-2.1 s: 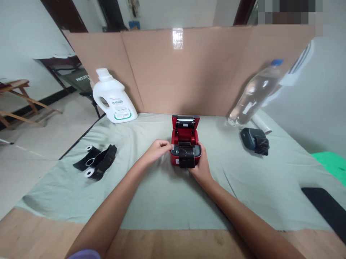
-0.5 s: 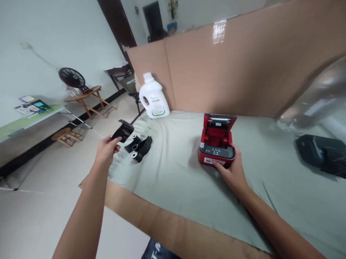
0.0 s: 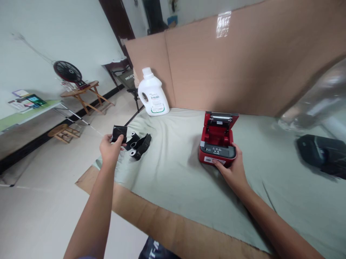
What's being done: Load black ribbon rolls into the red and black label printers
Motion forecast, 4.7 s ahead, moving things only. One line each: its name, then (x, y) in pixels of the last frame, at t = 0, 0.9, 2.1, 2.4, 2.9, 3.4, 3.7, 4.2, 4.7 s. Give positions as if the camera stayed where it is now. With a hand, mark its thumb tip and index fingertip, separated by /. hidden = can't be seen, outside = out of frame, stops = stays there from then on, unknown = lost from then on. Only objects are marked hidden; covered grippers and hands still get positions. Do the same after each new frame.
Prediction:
black ribbon roll with white core: (119, 134) (122, 156) stops
black ribbon roll with white core: (134, 137) (131, 137) (217, 130) (213, 127) (220, 127) (218, 138) (216, 139) (217, 144) (220, 152)
left hand: (123, 136)/(117, 137) (133, 132)/(127, 135) (212, 127)/(211, 116) (213, 130)/(213, 126) (219, 139)/(217, 124) (229, 153)/(226, 163) (224, 155)/(223, 165) (223, 156)/(222, 170) (228, 162)/(228, 178)
right hand: (214, 160)/(231, 142) (213, 159)/(231, 142) (215, 131)/(218, 122) (214, 124)/(216, 121) (222, 127)/(218, 125) (220, 135)/(217, 138) (217, 136)/(215, 137) (228, 128)/(229, 134) (232, 134)/(232, 134)

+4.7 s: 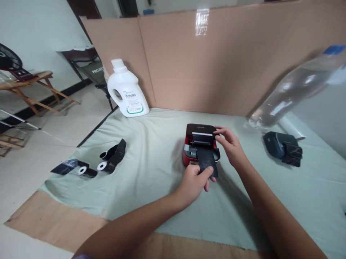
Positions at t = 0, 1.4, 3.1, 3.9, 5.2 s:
red label printer: (201, 146) (201, 147) (128, 121) stops
small black label printer: (281, 147) (281, 147) hidden (293, 147) (203, 152)
left hand: (213, 165)/(214, 182) (191, 143)/(183, 147) (115, 118)/(117, 115) unknown
right hand: (215, 136)/(215, 135) (213, 146)/(211, 133) (140, 131)/(143, 118) (278, 149)/(301, 141) (193, 158)/(209, 148)

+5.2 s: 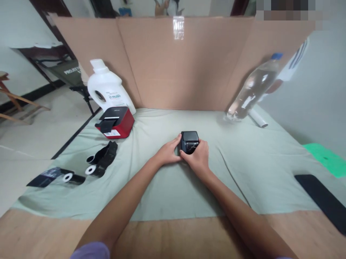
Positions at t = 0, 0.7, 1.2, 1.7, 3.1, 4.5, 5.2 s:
left hand: (182, 157)/(182, 134) (180, 159)/(180, 136) (181, 160)/(180, 136) (174, 154)/(180, 140) (170, 152)/(180, 141) stops
right hand: (182, 151)/(195, 140) (180, 153)/(194, 143) (198, 142)/(196, 140) (199, 144)/(194, 138) stops

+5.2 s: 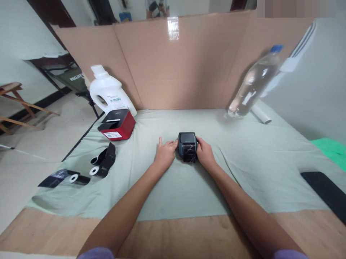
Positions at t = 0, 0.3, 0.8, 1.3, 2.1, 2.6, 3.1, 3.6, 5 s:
left hand: (170, 150)/(180, 142) (170, 151)/(180, 142) (171, 150)/(179, 140) (174, 151)/(179, 138) (173, 153)/(177, 138) (174, 154)/(179, 140) stops

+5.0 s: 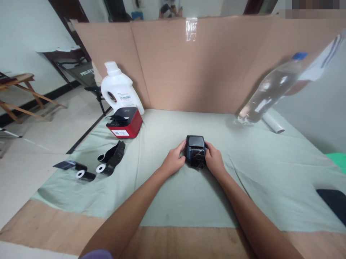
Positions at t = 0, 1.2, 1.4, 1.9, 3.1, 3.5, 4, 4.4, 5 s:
black ribbon roll with white core: hidden hidden hidden hidden (196, 141) (181, 140) (106, 187) (71, 198) (92, 184)
left hand: (183, 158)/(187, 140) (182, 152)/(186, 136) (182, 152)/(186, 135) (190, 143)/(193, 134) (194, 144)/(197, 141) (180, 138)/(182, 133) (112, 185)/(111, 181) (81, 196)/(73, 192) (99, 186)/(91, 176)

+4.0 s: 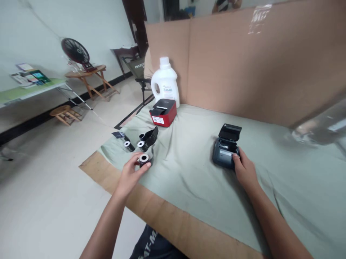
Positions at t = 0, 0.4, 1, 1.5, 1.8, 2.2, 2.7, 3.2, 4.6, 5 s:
black ribbon roll with white core: (144, 160) (122, 159) (134, 154) stops
black ribbon roll with white core: (143, 145) (143, 145) (143, 145) (143, 145) (143, 145) (143, 145) (146, 142) (215, 132) (228, 144) (227, 147)
left hand: (148, 160)/(147, 157) (127, 160)/(122, 155) (137, 158)/(133, 149) (138, 156)/(133, 149) (136, 155)/(131, 148) (135, 154)/(129, 144) (150, 143)/(147, 138) (221, 125)/(216, 126) (232, 171)/(233, 164) (231, 170)/(231, 163)
right hand: (234, 154)/(233, 146) (234, 154)/(235, 146) (234, 154)/(234, 146) (234, 154)/(234, 146) (234, 154)/(233, 146) (234, 153)/(233, 146) (234, 154)/(233, 146) (244, 146)/(244, 139) (231, 143)/(226, 140) (230, 146)/(227, 144)

